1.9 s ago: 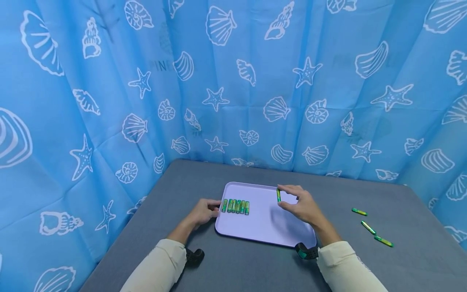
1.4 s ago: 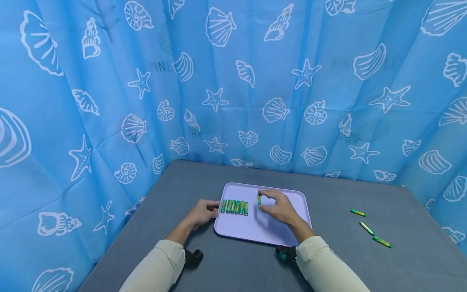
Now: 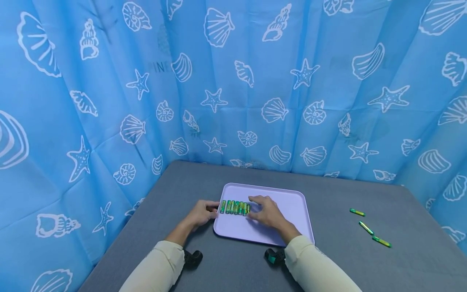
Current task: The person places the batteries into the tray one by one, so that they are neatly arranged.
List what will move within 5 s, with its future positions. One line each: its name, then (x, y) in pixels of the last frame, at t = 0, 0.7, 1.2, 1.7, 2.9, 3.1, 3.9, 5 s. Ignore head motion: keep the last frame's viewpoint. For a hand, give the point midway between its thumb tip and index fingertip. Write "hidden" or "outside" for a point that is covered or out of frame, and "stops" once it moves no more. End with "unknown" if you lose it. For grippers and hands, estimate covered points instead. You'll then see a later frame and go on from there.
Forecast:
green and yellow battery: (366, 228) (366, 228) (366, 228) (366, 228) (363, 227) (361, 227) (358, 217) (317, 199)
right hand: (252, 206) (281, 198) (316, 201) (353, 205) (369, 226) (364, 225) (361, 217) (320, 197)

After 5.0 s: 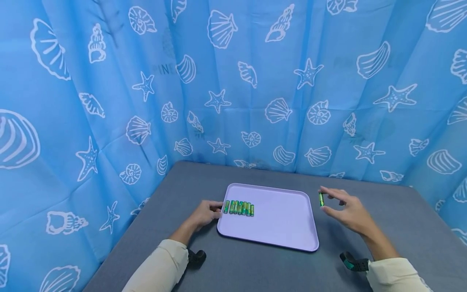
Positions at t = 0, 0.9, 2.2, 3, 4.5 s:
green and yellow battery: (321, 200) (278, 198) (256, 209) stops
right hand: (324, 197) (281, 196) (260, 207) (263, 204) (366, 233)

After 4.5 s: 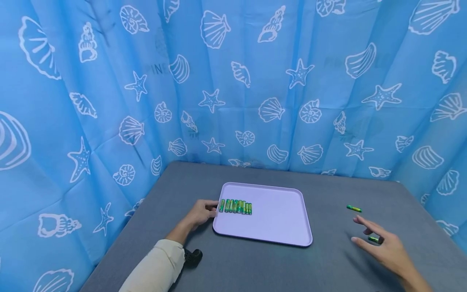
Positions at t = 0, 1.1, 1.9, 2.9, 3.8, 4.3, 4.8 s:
green and yellow battery: (375, 240) (375, 234) (367, 227) (369, 229) (347, 207) (318, 196) (286, 195)
right hand: (357, 226) (381, 231) (370, 225) (370, 226) (350, 204) (322, 194) (289, 193)

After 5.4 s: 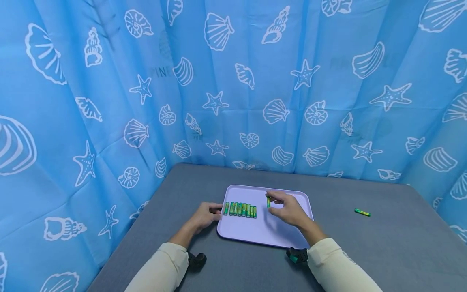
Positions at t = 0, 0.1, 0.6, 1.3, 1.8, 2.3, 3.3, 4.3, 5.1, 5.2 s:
green and yellow battery: (269, 201) (266, 202) (261, 206) (257, 210) stops
green and yellow battery: (363, 213) (363, 213) (363, 213) (363, 213) (363, 213) (363, 213) (363, 213) (363, 213) (353, 213) (350, 212)
right hand: (272, 200) (270, 201) (265, 206) (259, 209) (261, 207) (285, 198) (349, 201) (372, 211) (366, 213) (363, 213)

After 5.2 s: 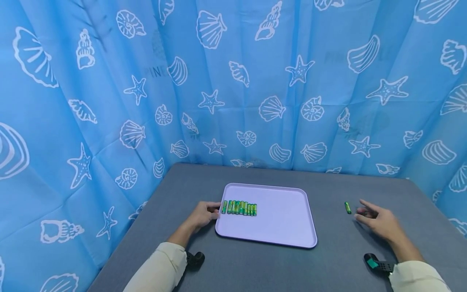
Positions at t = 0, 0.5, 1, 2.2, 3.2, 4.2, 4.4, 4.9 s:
green and yellow battery: (348, 208) (343, 206) (342, 205) (338, 194) (303, 188) (267, 197) (264, 199) (261, 205)
right hand: (362, 208) (347, 204) (347, 204) (341, 192) (308, 187) (271, 195) (269, 197) (265, 203)

